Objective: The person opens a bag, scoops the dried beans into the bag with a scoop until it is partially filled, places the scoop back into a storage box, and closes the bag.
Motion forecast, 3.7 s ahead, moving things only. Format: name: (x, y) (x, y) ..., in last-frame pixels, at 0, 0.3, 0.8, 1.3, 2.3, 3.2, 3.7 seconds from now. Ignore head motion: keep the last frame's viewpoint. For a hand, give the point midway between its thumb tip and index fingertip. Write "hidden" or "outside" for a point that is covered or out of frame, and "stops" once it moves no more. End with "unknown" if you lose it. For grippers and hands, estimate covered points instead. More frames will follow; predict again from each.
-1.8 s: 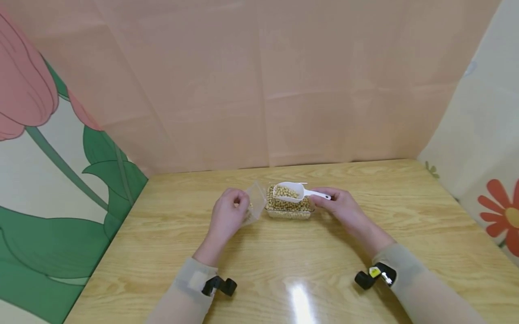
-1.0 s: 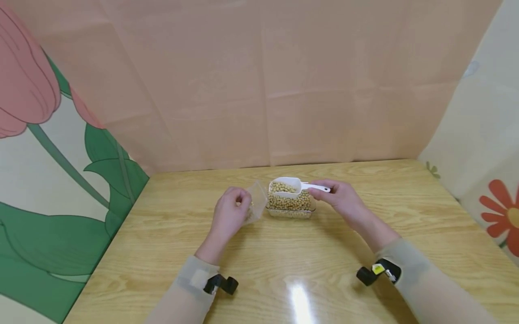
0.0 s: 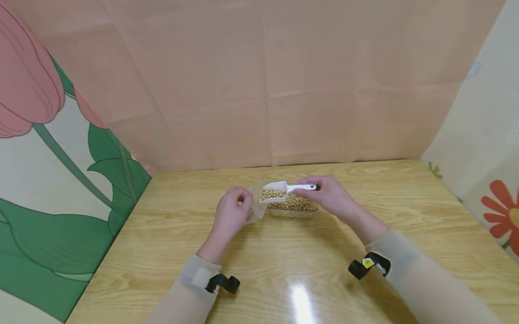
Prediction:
white plastic scoop: (282, 191) (281, 190) (279, 189) (279, 188) (300, 184) (316, 189) (316, 188)
left hand: (259, 200) (259, 200) (259, 200) (258, 199) (250, 193) (253, 196) (253, 196)
right hand: (303, 190) (302, 189) (299, 188) (298, 186) (322, 184) (335, 186) (331, 183)

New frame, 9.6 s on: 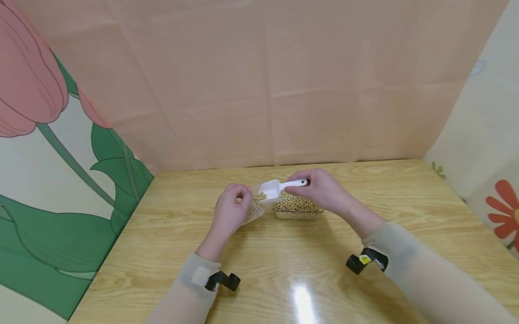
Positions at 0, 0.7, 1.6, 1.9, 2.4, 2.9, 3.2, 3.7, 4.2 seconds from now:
white plastic scoop: (277, 189) (281, 186) (308, 186) (314, 190) (319, 192) (317, 191) (317, 193) (312, 196) (308, 198)
right hand: (296, 188) (301, 185) (330, 186) (336, 189) (340, 190) (336, 190) (335, 191) (329, 195) (324, 197)

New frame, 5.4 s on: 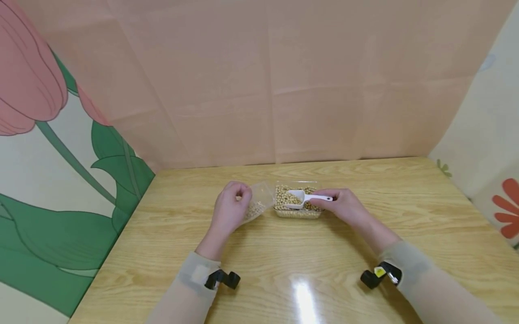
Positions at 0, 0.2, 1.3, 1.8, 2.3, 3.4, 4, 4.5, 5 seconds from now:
white plastic scoop: (302, 198) (302, 198) (304, 192) (297, 188) (286, 190) (278, 189) (280, 188) (290, 186) (303, 185)
right hand: (320, 198) (321, 198) (328, 194) (322, 189) (310, 190) (296, 189) (299, 188) (312, 186) (325, 185)

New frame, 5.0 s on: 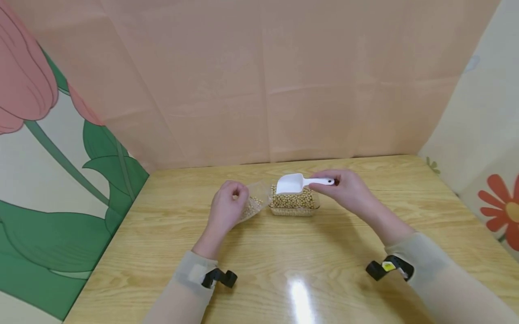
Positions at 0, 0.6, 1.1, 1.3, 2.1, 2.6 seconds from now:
white plastic scoop: (298, 183) (307, 191) (307, 193) (307, 194) (300, 196) (296, 197)
right hand: (320, 183) (327, 191) (327, 192) (327, 193) (318, 196) (313, 197)

